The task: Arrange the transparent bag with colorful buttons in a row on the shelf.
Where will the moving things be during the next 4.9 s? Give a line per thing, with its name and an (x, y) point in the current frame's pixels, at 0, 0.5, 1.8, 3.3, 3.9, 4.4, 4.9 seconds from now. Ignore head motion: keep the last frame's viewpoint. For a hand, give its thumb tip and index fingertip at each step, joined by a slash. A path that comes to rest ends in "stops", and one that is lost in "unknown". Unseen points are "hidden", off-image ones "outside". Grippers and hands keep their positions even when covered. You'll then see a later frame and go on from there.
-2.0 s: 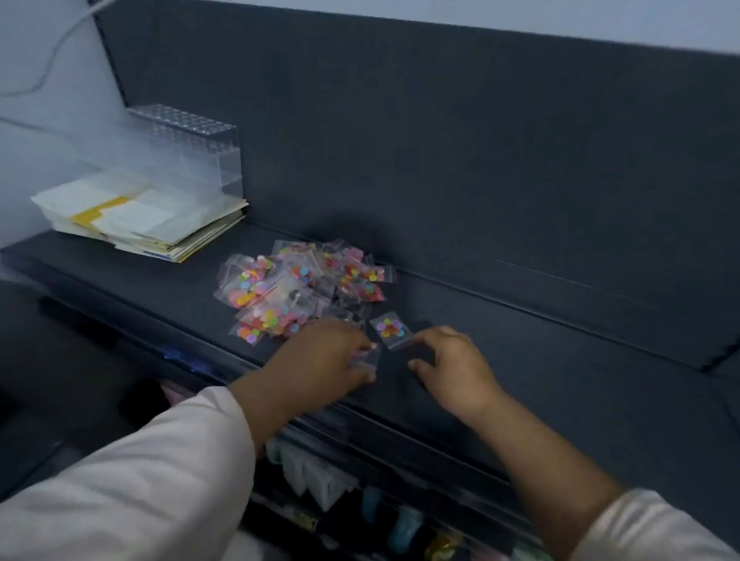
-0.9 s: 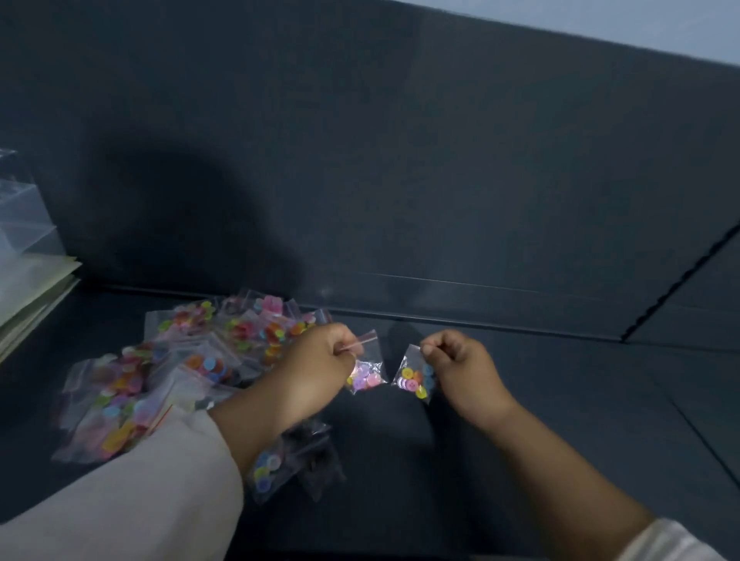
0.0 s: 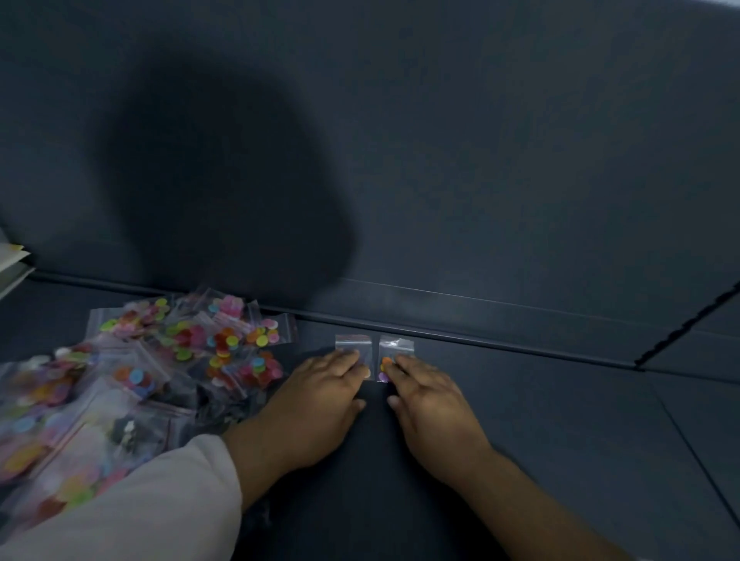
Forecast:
clear bag of red and yellow buttons: hidden hidden (231, 343) (419, 372) (446, 381) (447, 363) (447, 358)
clear bag of multicolored buttons: hidden hidden (277, 335) (474, 381) (486, 382) (481, 367) (481, 363)
left hand: (367, 394)/(371, 352) (367, 390)/(370, 339) (218, 331)/(229, 330) (414, 370)/(420, 353) (442, 425)/(448, 386) (481, 417)/(467, 360) (484, 414)/(467, 354)
right hand: (394, 398)/(389, 375) (393, 391)/(386, 348) (294, 338)/(286, 342) (488, 370)/(488, 369) (508, 409)/(488, 373) (496, 419)/(474, 369) (492, 414)/(473, 362)

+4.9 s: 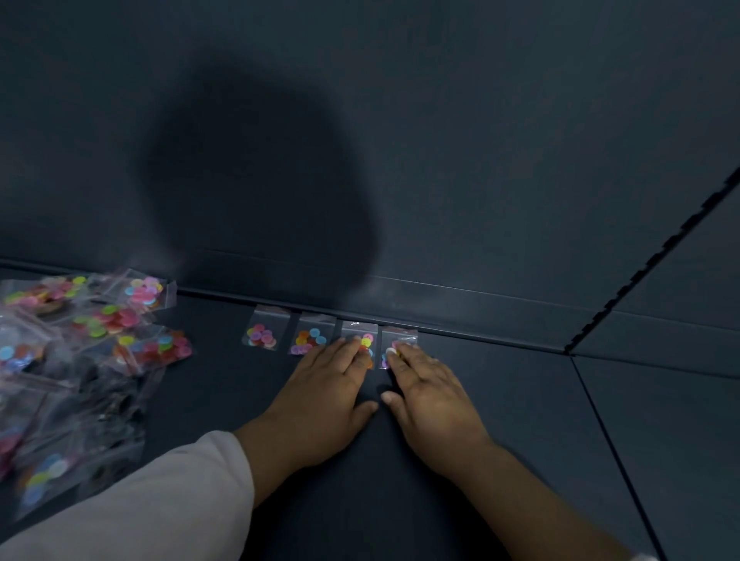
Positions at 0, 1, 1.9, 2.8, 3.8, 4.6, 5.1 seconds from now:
clear bag of red buttons: (162, 347) hidden (133, 348) (257, 335) (439, 360) (444, 360) (447, 360)
clear bag of pink and yellow buttons: hidden hidden (100, 320) (225, 328) (378, 365) (436, 373) (494, 396)
left hand: (383, 393)/(375, 333) (164, 374)/(162, 354) (58, 329)/(82, 329) (194, 307)/(205, 313) (364, 339)/(375, 352) (429, 346)/(441, 355) (453, 379)/(454, 358)
right hand: (387, 392)/(387, 343) (213, 363)/(222, 335) (164, 346)/(159, 347) (267, 336)/(252, 335) (455, 372)/(448, 350) (444, 371)/(445, 350) (527, 369)/(516, 333)

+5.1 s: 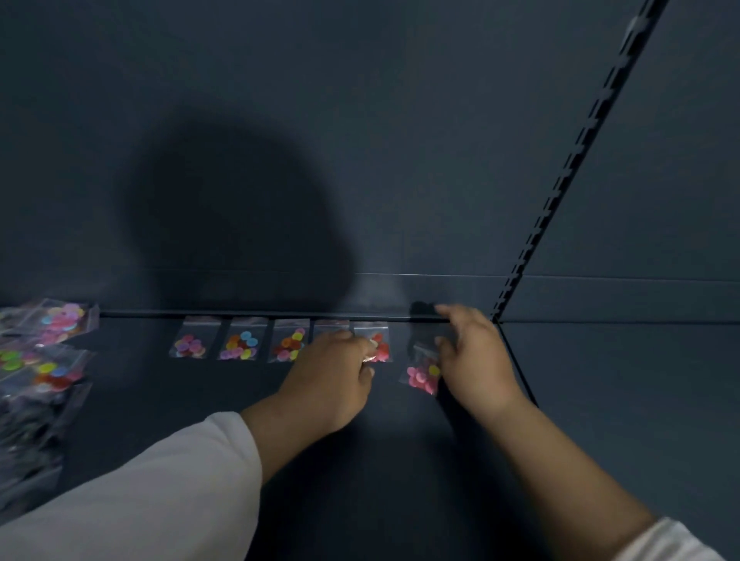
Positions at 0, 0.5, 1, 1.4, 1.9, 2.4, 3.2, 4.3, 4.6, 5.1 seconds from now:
clear bag of pink and yellow buttons: (424, 371) (417, 346) stops
clear bag of green and multicolored buttons: hidden hidden hidden hidden hidden outside (37, 335) (380, 357) (464, 351) (457, 346)
clear bag of pastel buttons: hidden hidden hidden hidden hidden hidden outside (257, 372) (346, 376) (394, 358)
left hand: (374, 359)/(378, 340) (383, 385)/(389, 338) (383, 385)/(389, 336) (334, 372)/(330, 315) (91, 384)/(84, 325) outside (18, 355)/(27, 355) (299, 343)/(282, 342) (354, 356)/(351, 344) (381, 345)/(379, 327)
right hand: (446, 340)/(434, 308) (405, 381)/(407, 339) (401, 378)/(404, 334) (346, 366)/(357, 321) (118, 386)/(132, 328) (19, 407)/(38, 374) (70, 341)/(63, 334) (381, 356)/(377, 353) (460, 354)/(460, 351) (460, 341)/(470, 328)

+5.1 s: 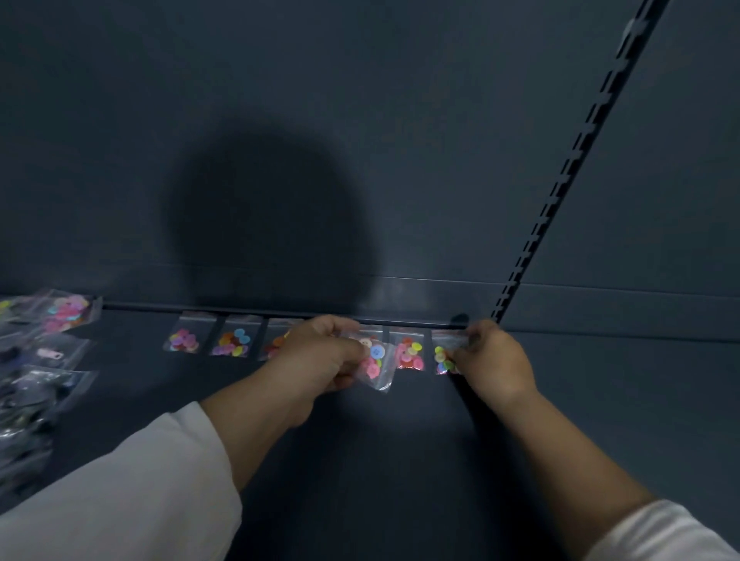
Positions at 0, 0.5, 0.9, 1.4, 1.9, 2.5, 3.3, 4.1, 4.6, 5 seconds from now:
clear bag of pink and purple buttons: (188, 334) (188, 334) (188, 334) (188, 334) (188, 334) (188, 334) (188, 334) (176, 321) (171, 331) (171, 331)
clear bag of orange and blue buttons: (235, 337) (235, 337) (235, 337) (235, 337) (235, 337) (235, 337) (235, 337) (216, 335) (221, 328) (220, 336)
clear bag of pastel buttons: (375, 361) (387, 343) (406, 346) (470, 355) (485, 358) (483, 348) (487, 357) stops
left hand: (368, 348)/(366, 330) (377, 344)/(373, 335) (413, 359)/(406, 344) (451, 365)/(436, 346) (443, 379)/(444, 333) (457, 397)/(453, 340) (239, 366)/(230, 327) (187, 366)/(179, 319) (212, 369)/(223, 321) (293, 387)/(294, 332)
right hand: (453, 348)/(464, 336) (437, 371)/(438, 333) (428, 353)/(425, 341) (480, 362)/(480, 347) (502, 361)/(496, 349) (471, 375)/(473, 339) (251, 375)/(254, 334) (198, 366)/(203, 321) (230, 365)/(247, 325) (291, 370)/(307, 329)

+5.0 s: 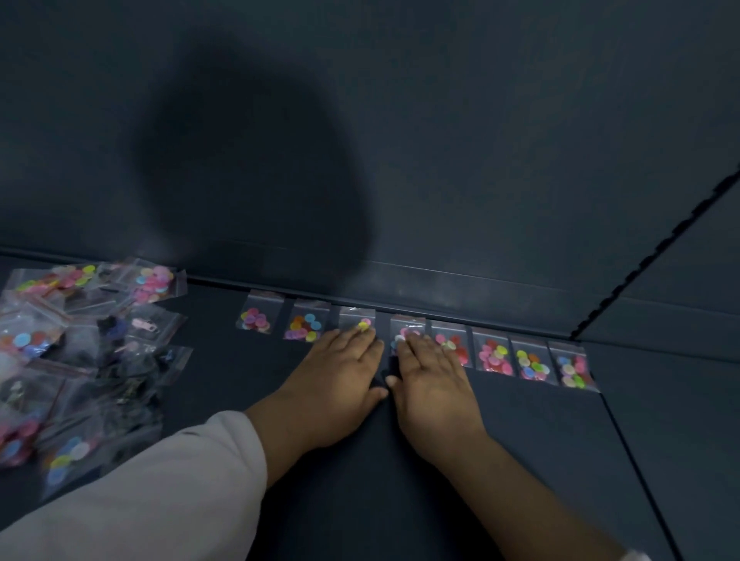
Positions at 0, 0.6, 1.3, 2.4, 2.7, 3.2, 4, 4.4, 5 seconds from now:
clear bag of multicolored buttons: (407, 332) (398, 332) (393, 330) stops
clear bag of red buttons: (452, 344) (452, 344) (439, 335) (430, 329) (430, 339) stops
clear bag of pink and yellow buttons: (494, 353) (494, 353) (494, 353) (476, 346) (477, 347) stops
left hand: (391, 382)/(386, 325) (396, 378)/(389, 323) (427, 390)/(420, 335) (482, 394)/(474, 336) (491, 396)/(486, 337) (499, 399)/(492, 340) (379, 365)/(365, 308) (110, 362)/(98, 334) (100, 262)/(106, 265)
right hand: (389, 365)/(398, 324) (389, 363)/(396, 321) (420, 370)/(426, 329) (494, 373)/(489, 338) (503, 378)/(505, 346) (547, 388)/(557, 356) (403, 358)/(411, 307) (177, 349)/(195, 297) (157, 277)/(168, 286)

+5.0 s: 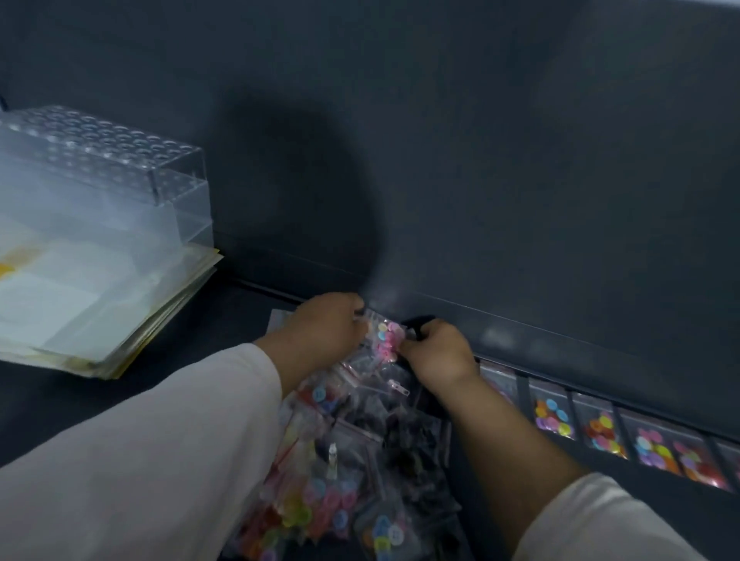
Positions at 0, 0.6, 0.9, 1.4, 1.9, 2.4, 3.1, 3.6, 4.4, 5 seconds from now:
clear bag of mostly pink buttons: (379, 332) (397, 325) (423, 317) (498, 479) (509, 471) (507, 447) (503, 442) hidden hidden hidden
clear bag of pink, blue and orange buttons: (393, 345) (400, 347) (449, 353) (578, 510) (566, 495) (558, 468) (576, 474) hidden hidden hidden
clear bag of colorful buttons: hidden hidden hidden (300, 333) (300, 333) (300, 333) (300, 333) (300, 333) (295, 324) (264, 308)
clear bag of colorful buttons: hidden hidden hidden (332, 328) (332, 328) (332, 328) (332, 328) (332, 328) (317, 325) (304, 327)
left hand: (365, 320)/(360, 321) (382, 315)/(387, 316) (408, 311)/(415, 308) (519, 476)/(525, 443) (543, 546)/(539, 465) (562, 535)/(532, 436) (548, 522)/(532, 430) (483, 451)/(443, 363) (285, 323)/(289, 323) (255, 309)/(254, 303)
right hand: (402, 338)/(411, 349) (412, 334)/(418, 333) (457, 340)/(467, 336) (571, 484)/(572, 468) outside/(556, 524) (574, 534)/(555, 485) (591, 529)/(559, 452) (486, 446)/(474, 389) (316, 319)/(316, 306) (309, 320)/(308, 325)

